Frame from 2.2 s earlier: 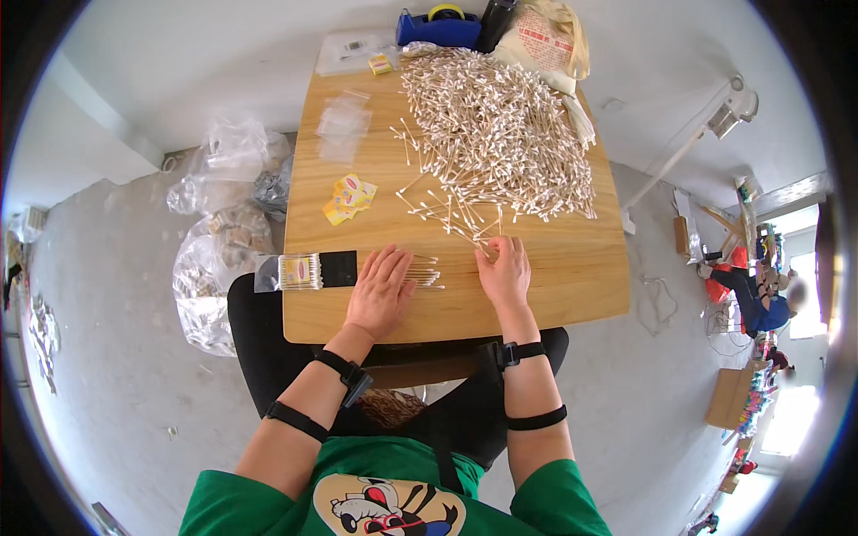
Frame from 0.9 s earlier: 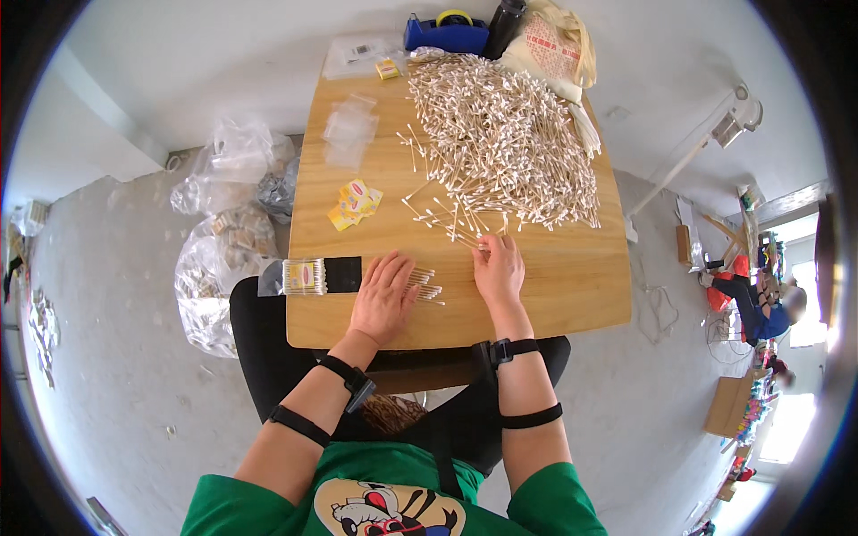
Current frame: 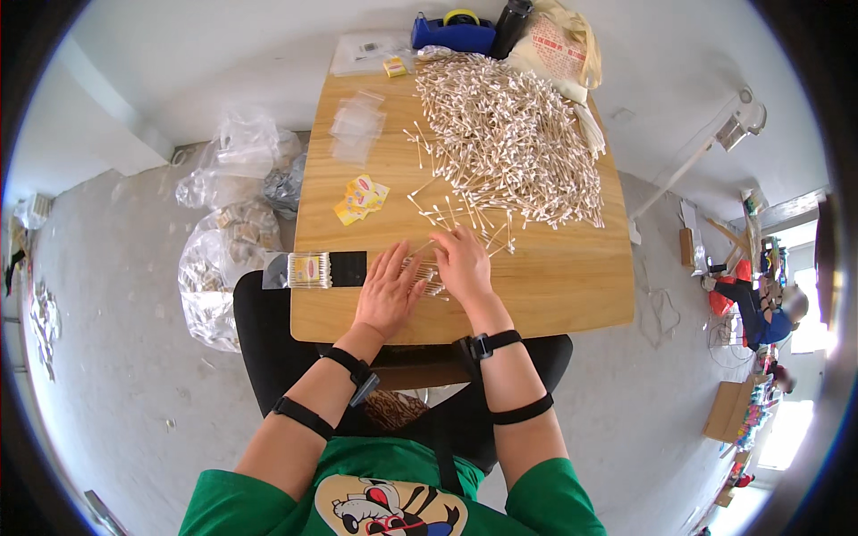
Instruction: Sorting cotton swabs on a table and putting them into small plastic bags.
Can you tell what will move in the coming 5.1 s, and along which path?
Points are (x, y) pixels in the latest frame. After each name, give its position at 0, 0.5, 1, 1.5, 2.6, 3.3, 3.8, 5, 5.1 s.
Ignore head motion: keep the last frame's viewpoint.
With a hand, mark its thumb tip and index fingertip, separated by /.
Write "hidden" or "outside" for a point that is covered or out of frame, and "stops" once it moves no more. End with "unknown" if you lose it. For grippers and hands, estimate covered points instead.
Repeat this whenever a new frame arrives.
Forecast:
left hand: (423, 282)/(417, 254) (416, 280)/(410, 258) (391, 253)/(393, 230) (409, 278)/(405, 245) unknown
right hand: (440, 248)/(439, 244) (458, 261)/(457, 259) (443, 255)/(435, 241) (465, 265)/(449, 272) (441, 280)/(444, 292) (439, 275)/(441, 285) (440, 272)/(440, 278) (435, 250)/(438, 250) (438, 248)/(440, 247)

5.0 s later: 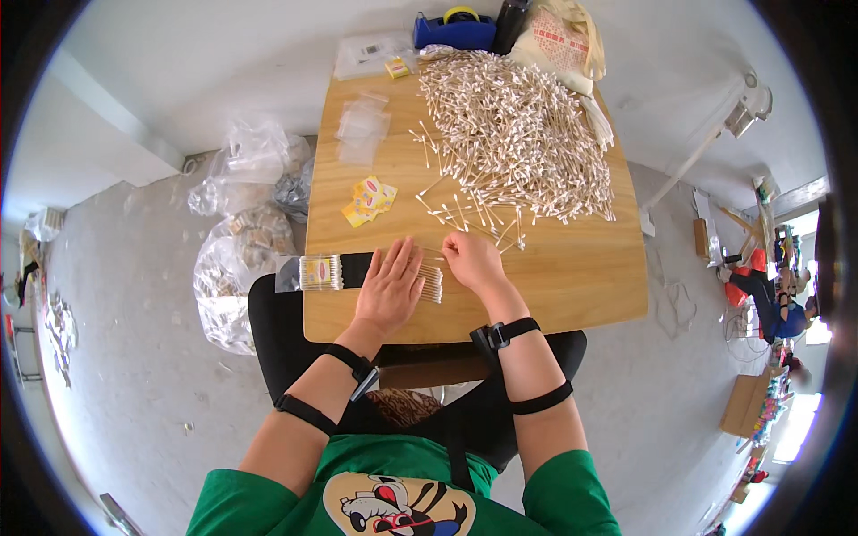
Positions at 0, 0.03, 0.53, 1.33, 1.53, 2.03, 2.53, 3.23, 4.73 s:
clear bag of cotton swabs with yellow label: (312, 272) (312, 272) (312, 272) (312, 272) (312, 272) (312, 272) (320, 267) (317, 269) (298, 260)
small bunch of cotton swabs: (429, 281) (429, 280) (426, 276) (425, 271) (425, 271) (392, 274) (375, 272) (352, 270) (335, 270)
left hand: (422, 279)/(418, 248) (421, 279)/(418, 248) (423, 278)/(420, 247) (424, 284)/(416, 250) (425, 285)/(416, 250) (318, 260)/(311, 233) (316, 261)/(313, 233) (313, 255)/(313, 229) (266, 254)/(301, 229)
right hand: (446, 248)/(449, 248) (449, 246)/(451, 245) (429, 292)/(436, 262) (427, 289)/(436, 256) (427, 291)/(438, 257) (404, 288)/(411, 252) unknown

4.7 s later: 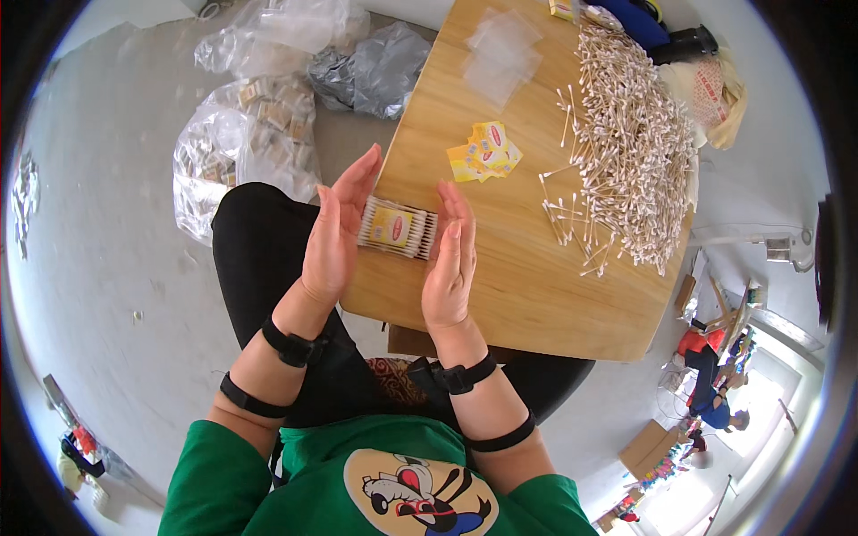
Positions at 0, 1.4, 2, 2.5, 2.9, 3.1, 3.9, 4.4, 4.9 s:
clear bag of cotton swabs with yellow label: (390, 226) (394, 229) (372, 228) (376, 224) (364, 226) (371, 223) (478, 329) (540, 384) (528, 390)
left hand: (318, 182)/(375, 152) (379, 217)/(390, 170) (357, 211)/(383, 163) (367, 213)/(384, 164) (357, 208)/(382, 160) (356, 210)/(377, 165) (434, 298)/(479, 259) (499, 348)/(529, 311) (493, 357)/(520, 325)
right hand: (454, 219)/(451, 184) (386, 257)/(431, 201) (387, 250)/(424, 193) (361, 250)/(404, 193) (372, 248)/(412, 189) (359, 242)/(401, 186) (461, 330)/(494, 284) (523, 378)/(539, 375) (513, 387)/(524, 386)

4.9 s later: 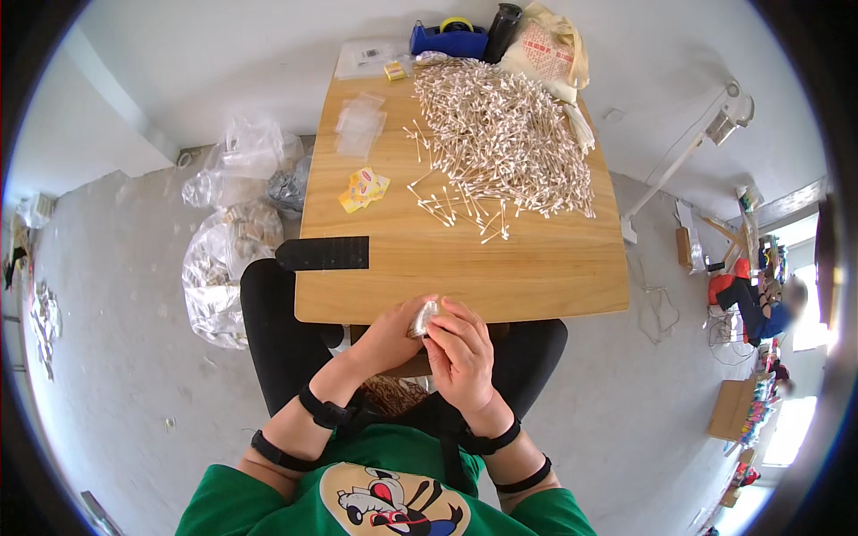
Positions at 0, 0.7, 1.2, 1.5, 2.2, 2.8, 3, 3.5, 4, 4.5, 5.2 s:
clear bag of cotton swabs with yellow label: (424, 319) (424, 324) (417, 333) (410, 307) (392, 275) (397, 284) (394, 281) (398, 297) (403, 330) stops
left hand: (427, 333)/(437, 297) (424, 338)/(438, 305) (426, 367)/(428, 355) (425, 324)/(428, 309) (399, 272)/(403, 268) (392, 279)/(397, 280) (386, 270)/(396, 274) (394, 289)/(397, 281) (394, 301)/(396, 303) (394, 310)/(392, 311) (400, 319)/(398, 317)
right hand: (430, 336)/(432, 326) (442, 325)/(447, 319) (439, 327)/(445, 322) (430, 309)/(434, 305) (409, 272)/(412, 275) (404, 279)/(412, 284) (405, 274)/(410, 277) (413, 282)/(415, 284) (425, 311)/(427, 314) (421, 323)/(427, 321) (419, 326)/(423, 322)

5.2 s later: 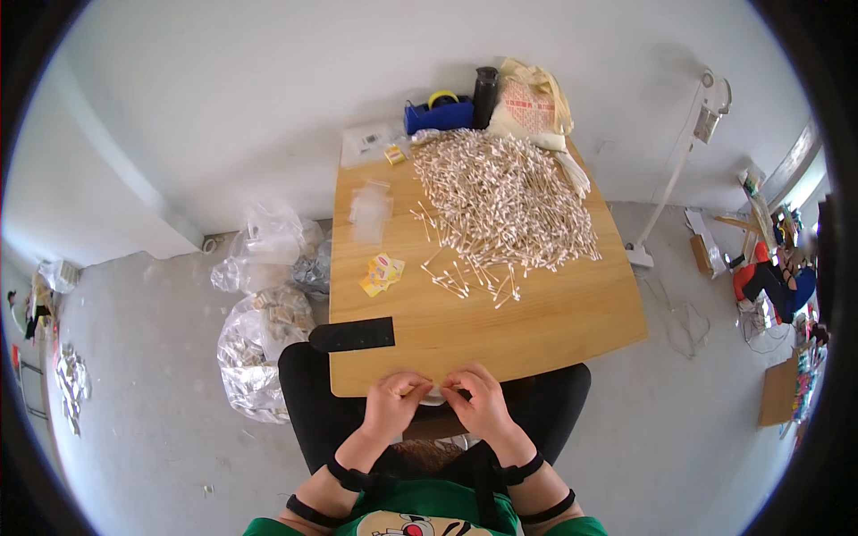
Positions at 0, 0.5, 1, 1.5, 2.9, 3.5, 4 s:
clear bag of cotton swabs with yellow label: (433, 397) (442, 390) (446, 393) (449, 400) (446, 438) (444, 424) (439, 386)
left hand: (428, 386)/(425, 385) (436, 385)/(433, 383) (440, 390)/(440, 383) (436, 397)/(427, 394) (431, 430)/(429, 422) (428, 424)/(428, 413) (425, 388)/(423, 380)
right hand: (445, 391)/(448, 387) (449, 386)/(456, 382) (455, 387)/(457, 384) (465, 393)/(468, 391) (450, 424)/(453, 420) (457, 421)/(457, 417) (452, 388)/(452, 385)

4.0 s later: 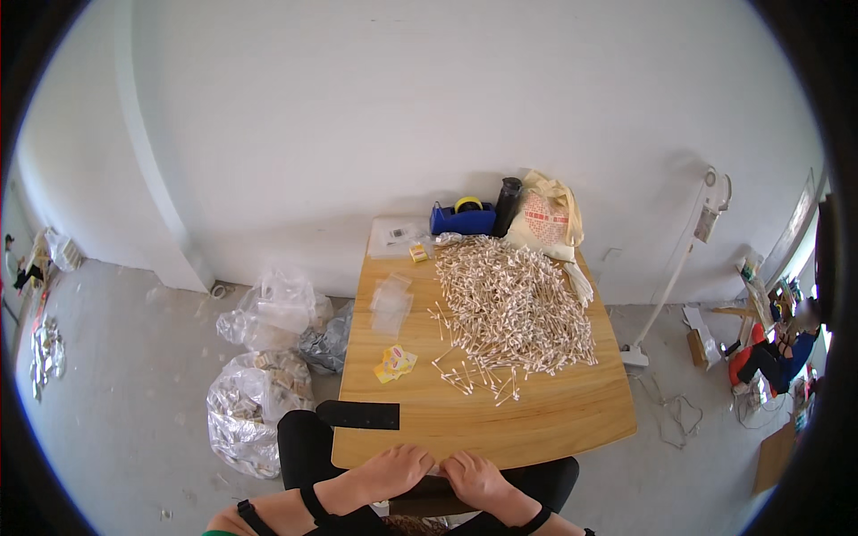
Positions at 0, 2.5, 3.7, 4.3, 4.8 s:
clear bag of cotton swabs with yellow label: (436, 470) (290, 431) hidden hidden hidden
small empty clear plastic bag: hidden hidden (390, 298) (388, 300) (412, 417)
left hand: (421, 471)/(421, 464) (294, 437)/(300, 429) (355, 353)/(357, 339) (387, 315)/(381, 295) (389, 415)/(387, 417)
right hand: (448, 473)/(449, 471) (427, 431)/(431, 433) (409, 429)/(416, 435) (399, 432)/(405, 435) (430, 421)/(423, 415)

